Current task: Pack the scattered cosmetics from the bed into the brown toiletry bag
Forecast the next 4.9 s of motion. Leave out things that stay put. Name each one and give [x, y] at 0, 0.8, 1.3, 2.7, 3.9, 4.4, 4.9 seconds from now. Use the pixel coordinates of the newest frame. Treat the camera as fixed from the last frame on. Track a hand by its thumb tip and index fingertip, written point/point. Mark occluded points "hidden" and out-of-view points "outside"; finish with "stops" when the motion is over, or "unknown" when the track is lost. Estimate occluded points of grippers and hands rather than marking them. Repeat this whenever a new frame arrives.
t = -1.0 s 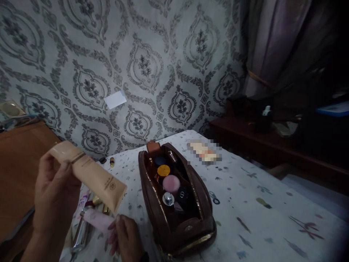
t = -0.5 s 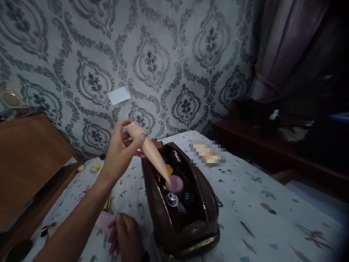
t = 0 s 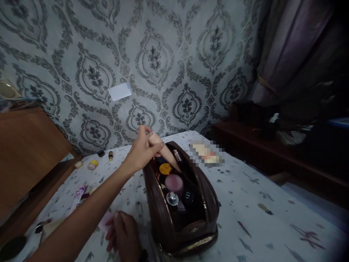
beige cosmetic tube: [163, 151] [172, 160] [171, 161] [168, 157] stops
pink tube with silver cap: [105, 222] [105, 230] [105, 225] hidden [104, 225] stops
left hand: [164, 144]/[152, 133] [173, 159]/[169, 148] [171, 160]/[170, 146] [163, 156]/[166, 144] [168, 159]/[167, 151] [167, 161]/[166, 154] [166, 157]/[169, 151]

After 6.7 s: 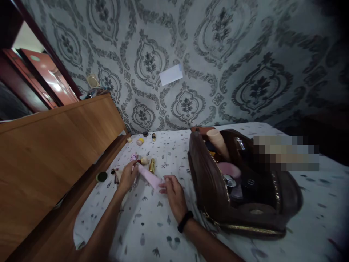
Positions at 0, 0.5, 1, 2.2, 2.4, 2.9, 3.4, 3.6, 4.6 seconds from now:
pink tube with silver cap: [149, 176] [147, 178] [146, 178] [139, 177] [141, 179] [143, 174] [171, 141] [192, 132] [215, 150]
left hand: [137, 166]/[138, 162] [137, 168]/[138, 164] [136, 168]/[137, 159] [128, 166]/[129, 159] [128, 166]/[130, 159] [130, 160]/[130, 155] [158, 126]/[154, 123] [179, 109]/[173, 107] [219, 142]/[216, 141]
right hand: [165, 175]/[162, 179] [159, 184]/[157, 189] [160, 185]/[157, 185] [152, 184]/[152, 184] [153, 186]/[155, 182] [164, 177]/[160, 182] [166, 176]/[158, 184] [161, 174]/[157, 185] [159, 175]/[157, 186]

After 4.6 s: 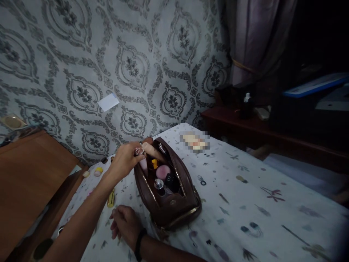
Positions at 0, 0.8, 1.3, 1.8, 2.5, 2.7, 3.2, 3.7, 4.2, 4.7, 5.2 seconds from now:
pink tube with silver cap: [143, 162] [144, 162] [146, 161] [145, 161] [147, 162] [146, 163] [146, 161] [147, 162] [147, 163] [147, 162] [142, 153]
left hand: [143, 154]/[142, 154] [142, 155]/[145, 145] [146, 154]/[150, 144] [146, 155]/[149, 144] [148, 157]/[150, 143] [148, 157]/[147, 147] [148, 156]/[144, 151] [150, 155]/[151, 149] [147, 160]/[142, 156] [147, 157]/[140, 154] [135, 149]/[140, 143]

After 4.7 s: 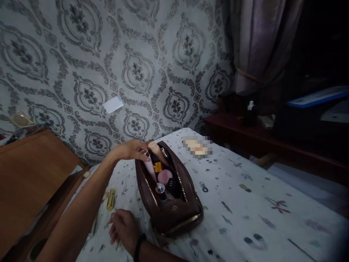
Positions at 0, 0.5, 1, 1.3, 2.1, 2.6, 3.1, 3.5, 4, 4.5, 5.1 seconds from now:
pink tube with silver cap: [149, 165] [145, 156] [144, 161] [145, 162] [148, 165] [149, 165] [149, 165] [148, 165] [149, 170] [149, 168] [148, 167]
left hand: [149, 160]/[142, 157] [139, 152]/[143, 146] [137, 154]/[145, 154] [139, 154]/[146, 158] [143, 158]/[146, 156] [145, 156]/[146, 155] [147, 157]/[147, 154] [150, 157]/[154, 145] [152, 163]/[148, 157] [147, 161]/[147, 158] [148, 159]/[148, 157]

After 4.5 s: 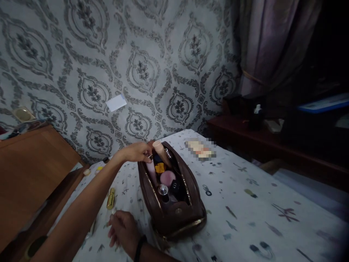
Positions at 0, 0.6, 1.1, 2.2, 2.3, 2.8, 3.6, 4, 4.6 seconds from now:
left hand: [150, 162]/[149, 159] [151, 159]/[150, 157] [154, 165]/[148, 162] [157, 158]/[154, 158] [156, 148]/[153, 149] [157, 151]/[160, 146] [157, 150]/[158, 147] [156, 156]/[153, 150] [156, 159]/[152, 152]

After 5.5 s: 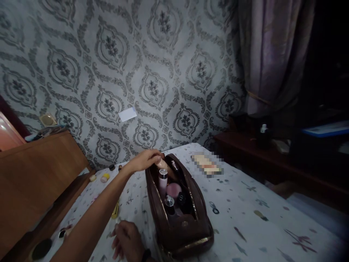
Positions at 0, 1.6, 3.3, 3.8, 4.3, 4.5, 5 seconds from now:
small yellow jar: [105, 177] [105, 177] [105, 177] [103, 186] stops
small dark bottle with gold cap: [120, 167] [120, 167] [120, 167] [120, 167] [121, 168] [120, 171] [118, 212]
left hand: [161, 157]/[163, 159] [100, 225]/[96, 215] [108, 179]/[106, 176] [113, 177]/[111, 174] [119, 172]/[120, 169] [117, 171]/[118, 171] [111, 202]/[113, 201]
right hand: [116, 219]/[113, 236] [107, 224]/[109, 236] unknown

